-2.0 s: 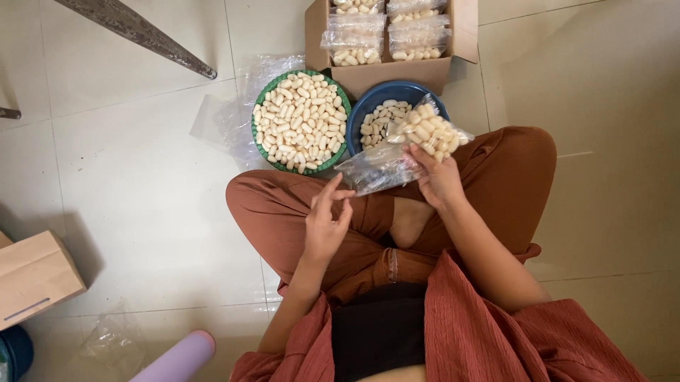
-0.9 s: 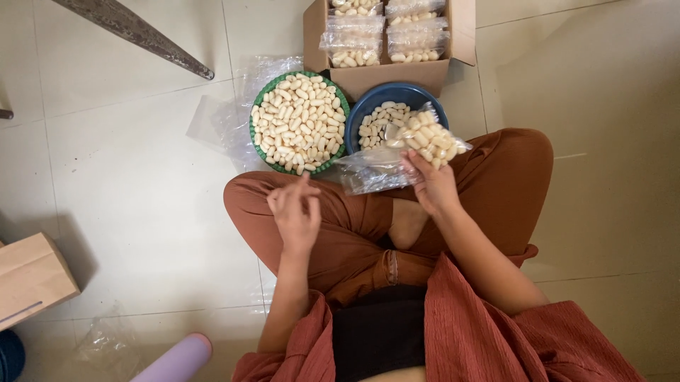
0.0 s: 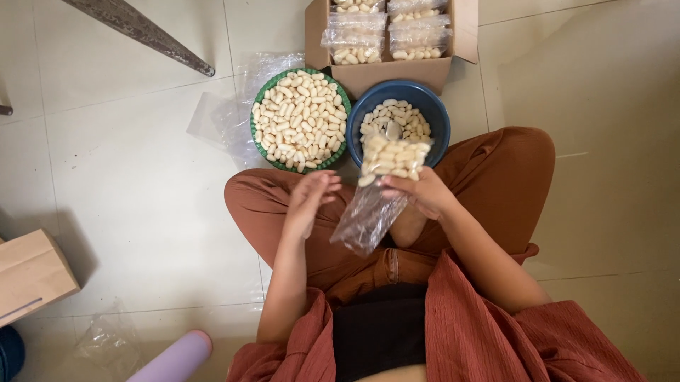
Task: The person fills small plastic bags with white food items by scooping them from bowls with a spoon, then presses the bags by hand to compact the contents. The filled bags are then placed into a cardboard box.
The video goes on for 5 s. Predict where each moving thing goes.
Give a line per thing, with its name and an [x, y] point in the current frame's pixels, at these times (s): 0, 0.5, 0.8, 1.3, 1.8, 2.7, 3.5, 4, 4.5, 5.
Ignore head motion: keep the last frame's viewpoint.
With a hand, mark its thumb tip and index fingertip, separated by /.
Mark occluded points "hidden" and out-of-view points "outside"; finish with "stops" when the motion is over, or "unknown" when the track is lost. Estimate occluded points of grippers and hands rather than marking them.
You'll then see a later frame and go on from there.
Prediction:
clear plastic bag of white food pieces: [387, 175] [371, 185] [372, 179] [371, 180] [372, 194] [372, 201] [372, 197] [371, 192] [367, 180] [366, 174]
left hand: [325, 174]/[333, 171] [362, 194]/[357, 186] [359, 187]/[359, 184] [356, 189]/[357, 181] [348, 186]/[353, 180] [342, 192]/[357, 189] [352, 193]/[351, 179] [324, 186]/[333, 162] [351, 194]/[328, 161] [349, 192]/[355, 184]
right hand: [384, 175]/[385, 167] [382, 186]/[379, 174] [385, 184]/[382, 179] [387, 183]/[382, 177] [401, 177]/[381, 171] [397, 181]/[382, 187] [396, 202]/[391, 172] [394, 197]/[393, 163] [411, 181]/[392, 157] [392, 186]/[383, 169]

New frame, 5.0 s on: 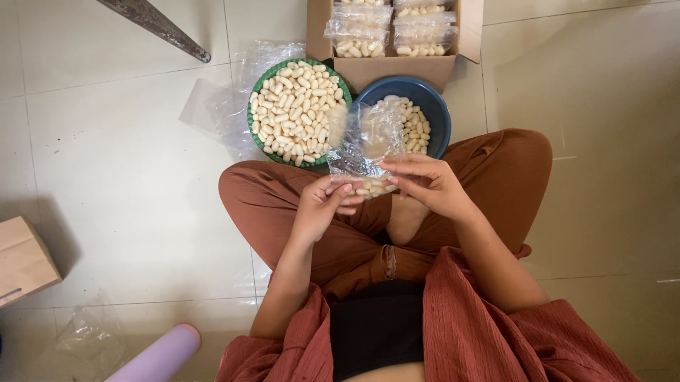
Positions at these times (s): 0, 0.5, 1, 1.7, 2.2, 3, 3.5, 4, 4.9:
clear plastic bag of white food pieces: [367, 168] [368, 169] [368, 173] [367, 172] [368, 171] [372, 167] [366, 176] [370, 166] [381, 149]
left hand: [348, 185]/[354, 178] [335, 176]/[347, 174] [349, 184]/[355, 181] [350, 181]/[355, 183] [345, 185]/[348, 193] [356, 189]/[348, 207] [331, 178]/[326, 193] [359, 187]/[325, 145] [354, 172]/[344, 179]
right hand: [393, 180]/[385, 163] [393, 175]/[378, 147] [393, 177]/[420, 111] [396, 167]/[403, 185] [399, 159]/[405, 186] [404, 163]/[413, 177] [381, 179]/[386, 160] [395, 164]/[401, 172] [398, 162]/[414, 183]

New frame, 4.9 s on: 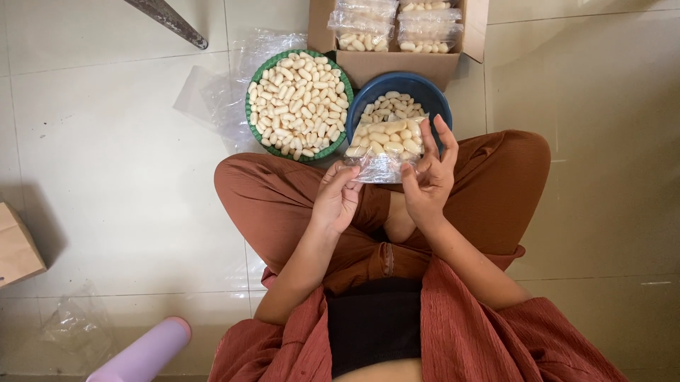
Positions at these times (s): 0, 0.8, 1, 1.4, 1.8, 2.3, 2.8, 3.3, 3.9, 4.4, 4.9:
clear plastic bag of white food pieces: [386, 146] [372, 124] [377, 129] [377, 135] [387, 140] [391, 152] [394, 155] [391, 147] [382, 147] [374, 201] [378, 200]
left hand: [356, 169]/[345, 175] [340, 147]/[332, 168] [344, 153]/[334, 174] [346, 157]/[339, 176] [364, 165]/[354, 176] [382, 195]/[363, 147] [375, 181]/[375, 164] [377, 173]/[374, 183] [365, 170]/[355, 157] [344, 181]/[348, 179] [340, 184]/[359, 172]
right hand: [403, 160]/[419, 181] [398, 156]/[419, 135] [392, 163]/[412, 125] [393, 166]/[405, 148] [416, 152]/[422, 169] [418, 160]/[417, 166] [416, 167]/[411, 171] [415, 154]/[420, 170] [410, 152]/[420, 172] [401, 171]/[396, 173] [411, 176]/[403, 179]

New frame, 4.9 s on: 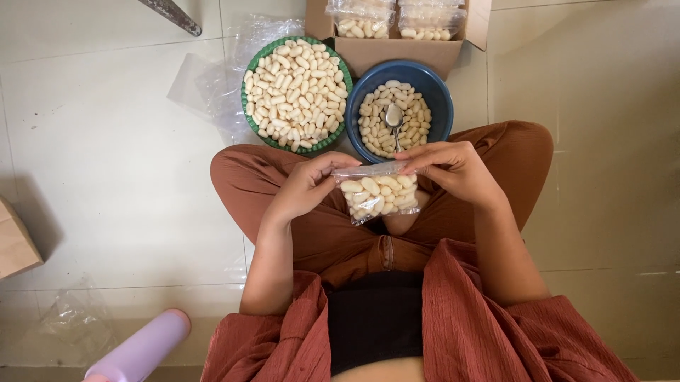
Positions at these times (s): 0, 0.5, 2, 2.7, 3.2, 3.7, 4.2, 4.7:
clear plastic bag of white food pieces: [378, 192] [373, 175] [376, 140] [379, 146] [379, 193] [380, 189] [373, 179] [357, 150]
left hand: [339, 176]/[358, 163] [340, 166]/[355, 153] [343, 147]/[345, 162] [348, 169]/[336, 144] [342, 180]/[360, 178] [342, 171]/[364, 181] [338, 164]/[348, 130] [356, 167]/[348, 130]
right hand: [412, 168]/[404, 170] [404, 169]/[400, 152] [399, 144]/[405, 149] [395, 155]/[401, 139] [405, 161]/[397, 160] [414, 163]/[400, 151] [385, 188]/[387, 145] [366, 170]/[377, 139]

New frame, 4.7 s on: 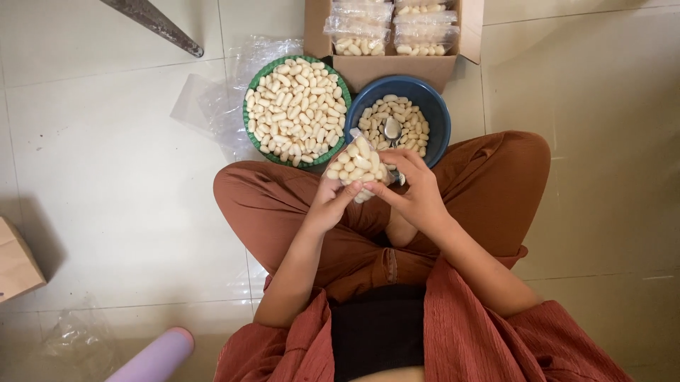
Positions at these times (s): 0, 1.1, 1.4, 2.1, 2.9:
clear plastic bag of white food pieces: [357, 166] [456, 2] outside outside [400, 10]
left hand: [356, 182]/[348, 146] [409, 40]/[405, 19] [411, 17]/[402, 0] [398, 15]/outside [395, 14]/outside
right hand: [367, 185]/[376, 155] [441, 32]/outside [416, 20]/outside [407, 13]/outside [403, 30]/outside

